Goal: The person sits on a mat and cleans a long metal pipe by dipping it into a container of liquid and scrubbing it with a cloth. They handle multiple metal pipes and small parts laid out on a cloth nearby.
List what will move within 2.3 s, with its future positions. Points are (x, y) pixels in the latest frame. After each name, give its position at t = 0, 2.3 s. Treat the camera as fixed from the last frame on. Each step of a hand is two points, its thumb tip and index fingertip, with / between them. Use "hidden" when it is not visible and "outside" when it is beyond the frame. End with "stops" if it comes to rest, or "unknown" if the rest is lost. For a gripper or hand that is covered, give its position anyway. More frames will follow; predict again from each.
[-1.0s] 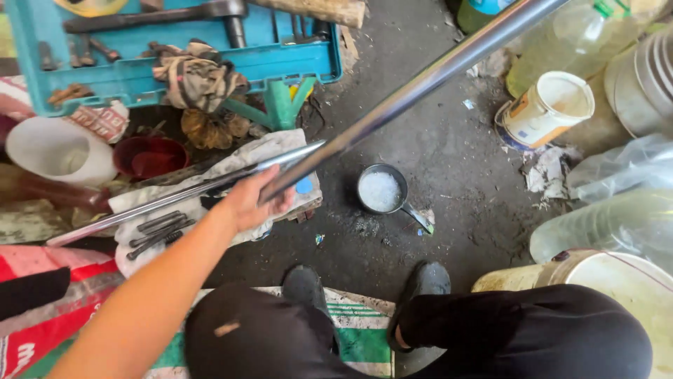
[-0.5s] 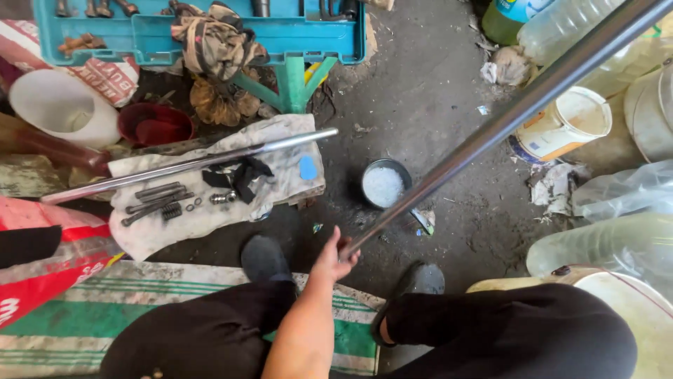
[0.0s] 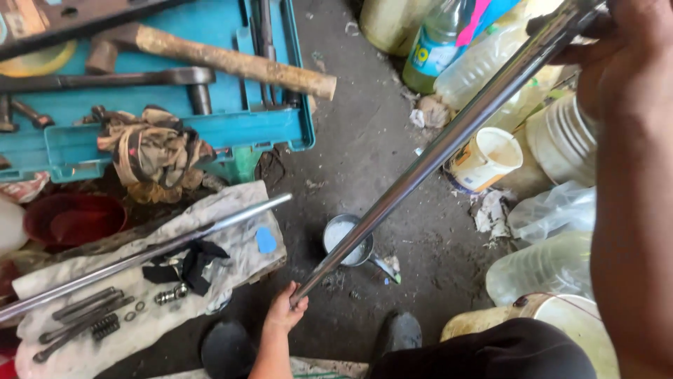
long shiny metal pipe: (440, 151) (443, 176)
left hand: (294, 276)/(300, 284) (317, 279)/(318, 271)
right hand: outside (556, 37)/(544, 60)

